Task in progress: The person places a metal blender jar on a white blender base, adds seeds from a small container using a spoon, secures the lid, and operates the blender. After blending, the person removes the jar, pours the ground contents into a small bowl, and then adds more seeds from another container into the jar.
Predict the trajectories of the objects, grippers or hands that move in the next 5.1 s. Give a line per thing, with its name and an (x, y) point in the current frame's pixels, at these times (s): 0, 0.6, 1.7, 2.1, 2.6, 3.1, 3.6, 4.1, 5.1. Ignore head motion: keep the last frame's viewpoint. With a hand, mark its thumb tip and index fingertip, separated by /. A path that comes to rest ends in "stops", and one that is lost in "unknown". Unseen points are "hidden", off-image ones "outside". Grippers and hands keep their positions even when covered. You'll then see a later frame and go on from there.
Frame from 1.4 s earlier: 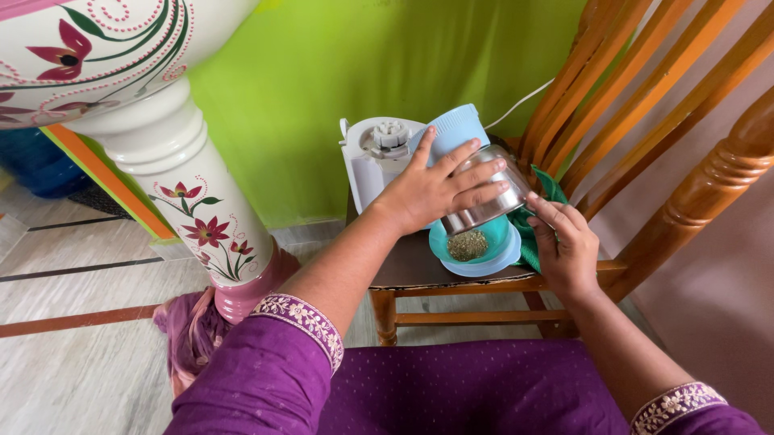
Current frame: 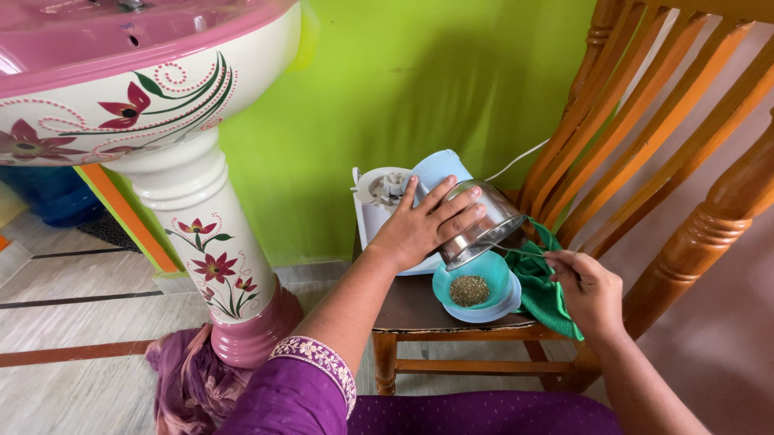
steel blender jar with blue base: (469, 215) (469, 217) (405, 256) (383, 271) (381, 271) (386, 273) (383, 261) (383, 261) hidden
metal spoon: (518, 251) (511, 246) (448, 257) (427, 251) (427, 251) (427, 251) (427, 251) (427, 251) hidden
teal plastic bowl: (472, 283) (472, 283) (472, 283) (472, 283) (472, 283) (479, 268) (552, 281) (751, 396) outside
left hand: (438, 226)/(483, 208) (443, 232)/(488, 215) (413, 308)/(360, 230) (394, 302)/(352, 254) (391, 293)/(335, 252) (388, 275)/(339, 239) (521, 326)/(507, 280) (686, 376)/(674, 346) outside
right hand: (552, 261)/(548, 251) (536, 252)/(530, 243) (465, 241)/(464, 219) (455, 254)/(455, 246) (496, 267)/(517, 258) (519, 269)/(513, 264) (597, 292)/(583, 291) outside outside

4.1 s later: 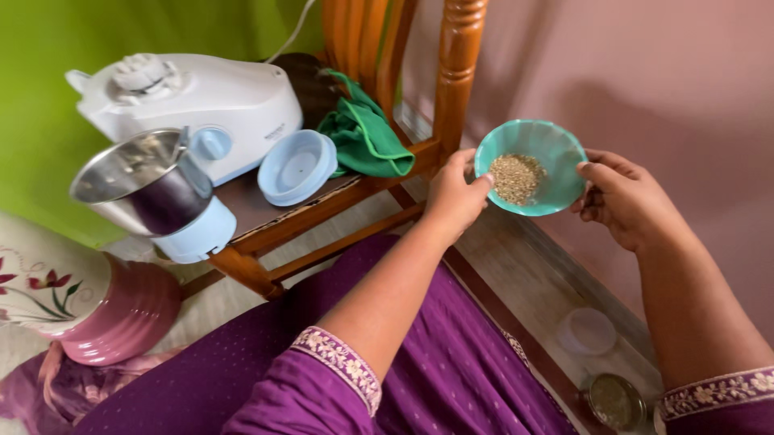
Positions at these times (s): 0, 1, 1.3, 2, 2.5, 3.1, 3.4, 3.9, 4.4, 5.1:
teal plastic bowl: (530, 168) (537, 286) (538, 292) (540, 278) stops
steel container of pale seeds: hidden (675, 372) (675, 372) (675, 372) (675, 372) (675, 372) (675, 372) (675, 372) (662, 342) (473, 118)
left hand: (490, 177)/(480, 156) (535, 261)/(537, 243) (533, 267)/(533, 254) (539, 273)/(540, 257) (536, 276)/(534, 254) (535, 278)/(534, 256) (534, 280)/(532, 258) (534, 284)/(533, 262) (533, 281)/(532, 259) (434, 126)/(406, 128)
right hand: (583, 166)/(572, 158) (541, 317)/(539, 315) (535, 327)/(545, 327) (543, 332)/(546, 324) (600, 396)/(615, 412) (586, 397)/(585, 396) (591, 388)/(585, 392) (649, 410)/(636, 414) (652, 386)/(641, 389) (527, 132)/(509, 147)

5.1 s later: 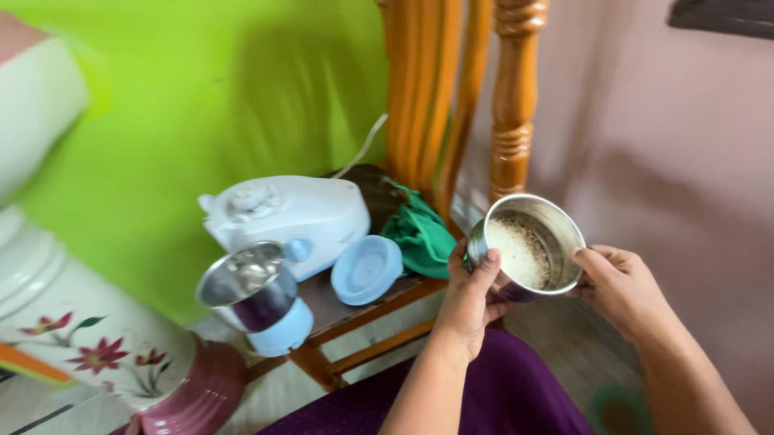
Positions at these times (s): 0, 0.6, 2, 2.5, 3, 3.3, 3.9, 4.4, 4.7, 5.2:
metal spoon: hidden (285, 267) (303, 240) (241, 221) (250, 242) (252, 238) (289, 227) (298, 258) (287, 258) (294, 261)
steel container of pale seeds: (527, 247) (148, 249) (154, 261) (172, 257) (174, 254) (172, 255) (152, 269) (150, 265) stops
left hand: (493, 250)/(465, 240) (131, 275)/(155, 266) (148, 294)/(163, 273) (165, 282)/(177, 267) (168, 276)/(180, 267) (166, 277)/(178, 270) (150, 289)/(164, 287) stops
right hand: (579, 250)/(562, 260) (289, 253)/(310, 244) (318, 204)/(320, 210) (266, 203)/(269, 202) (271, 211)/(270, 220) (275, 205)/(274, 215) (312, 198)/(311, 207) (314, 238)/(316, 241) (304, 246)/(306, 246) (312, 241)/(316, 243)

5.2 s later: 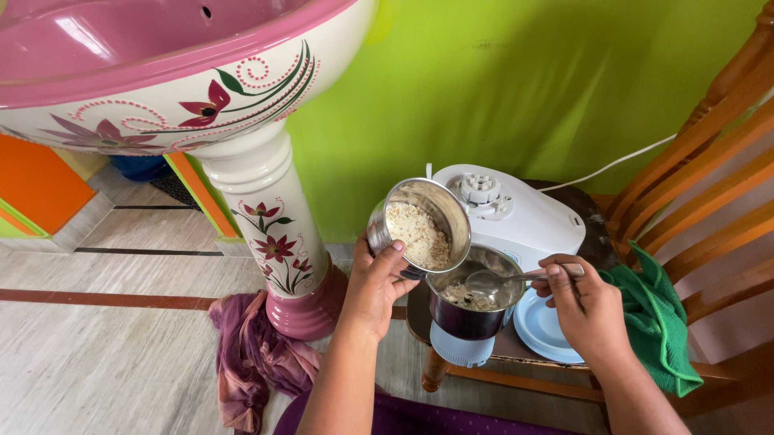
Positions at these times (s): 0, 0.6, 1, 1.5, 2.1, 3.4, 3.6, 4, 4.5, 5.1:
metal spoon: (522, 277) (506, 234) (498, 250) (509, 236) (534, 268) (551, 239) (523, 245) (507, 256) (514, 246) (545, 266)
steel container of pale seeds: (421, 227) (446, 243) (442, 239) (431, 234) (409, 227) (437, 231) (448, 234) (444, 227) (434, 230) (414, 226)
left hand: (397, 244)/(382, 226) (424, 270)/(404, 220) (421, 263)/(399, 223) (410, 253)/(390, 224) (391, 246)/(373, 226) (420, 254)/(393, 218) (434, 258)/(406, 216) (432, 244)/(400, 220) (423, 251)/(390, 224) (406, 244)/(372, 226)
right hand: (555, 267)/(549, 266) (537, 246)/(528, 234) (535, 238)/(516, 237) (560, 221)/(535, 224) (575, 254)/(556, 255) (601, 240)/(584, 231) (553, 246)/(546, 238) (543, 242)/(522, 244) (567, 233)/(540, 237) (590, 255)/(569, 253)

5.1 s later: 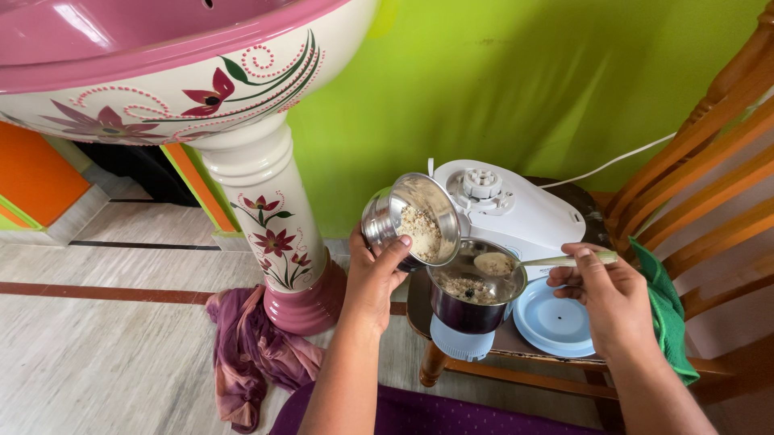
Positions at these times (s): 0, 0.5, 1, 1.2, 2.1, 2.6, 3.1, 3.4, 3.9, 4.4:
metal spoon: (542, 262) (531, 265) (555, 253) (547, 235) (504, 237) (548, 235) (544, 242) (564, 229) (509, 240) (509, 230)
steel container of pale seeds: (414, 221) (419, 223) (419, 225) (430, 224) (447, 226) (413, 217) (418, 217) (429, 222) (450, 223) (445, 222)
left hand: (406, 239)/(370, 220) (408, 240)/(376, 220) (407, 247)/(374, 216) (419, 251)/(388, 211) (431, 247)/(404, 213) (402, 237)/(370, 212) (406, 237)/(375, 212) (413, 243)/(384, 209) (433, 243)/(402, 210) (427, 241)/(400, 215)
right hand: (587, 252)/(566, 250) (567, 261)/(554, 254) (593, 252)/(578, 245) (597, 238)/(582, 229) (552, 224)/(530, 228) (599, 225)/(576, 225) (583, 246)/(570, 238) (621, 229)/(603, 221) (551, 226)/(531, 227) (561, 215)/(541, 218)

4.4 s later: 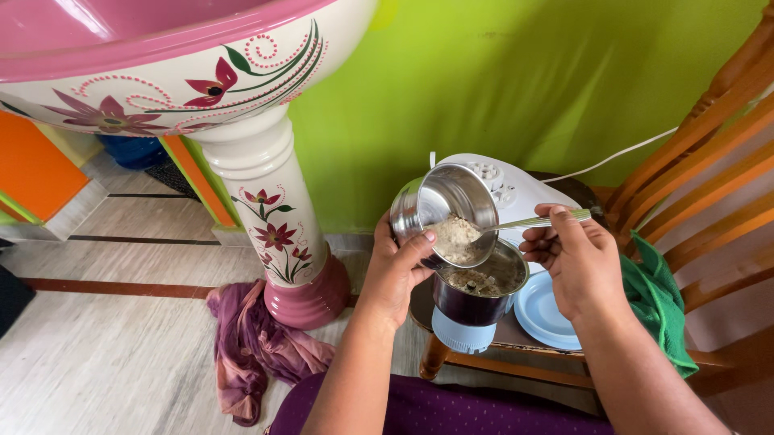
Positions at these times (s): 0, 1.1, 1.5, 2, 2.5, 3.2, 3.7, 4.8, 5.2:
metal spoon: (510, 225) (528, 252) (552, 243) (528, 214) (505, 234) (511, 230) (534, 227) (549, 227) (501, 234)
steel container of pale seeds: (446, 216) (423, 210) (425, 208) (448, 219) (445, 210) (446, 213) (430, 208) (438, 212) (446, 204)
left hand: (428, 234)/(401, 209) (405, 228)/(384, 208) (409, 227)/(385, 206) (437, 242)/(406, 202) (434, 229)/(399, 197) (438, 234)/(403, 198) (423, 226)/(386, 201) (428, 239)/(395, 197) (442, 227)/(402, 200)
right hand: (563, 210)/(542, 213) (556, 241)/(545, 240) (591, 228)/(575, 227) (556, 218)/(547, 209) (541, 221)/(521, 224) (560, 213)/(537, 218) (588, 212)/(562, 215) (596, 225)/(579, 216) (532, 231)/(521, 230)

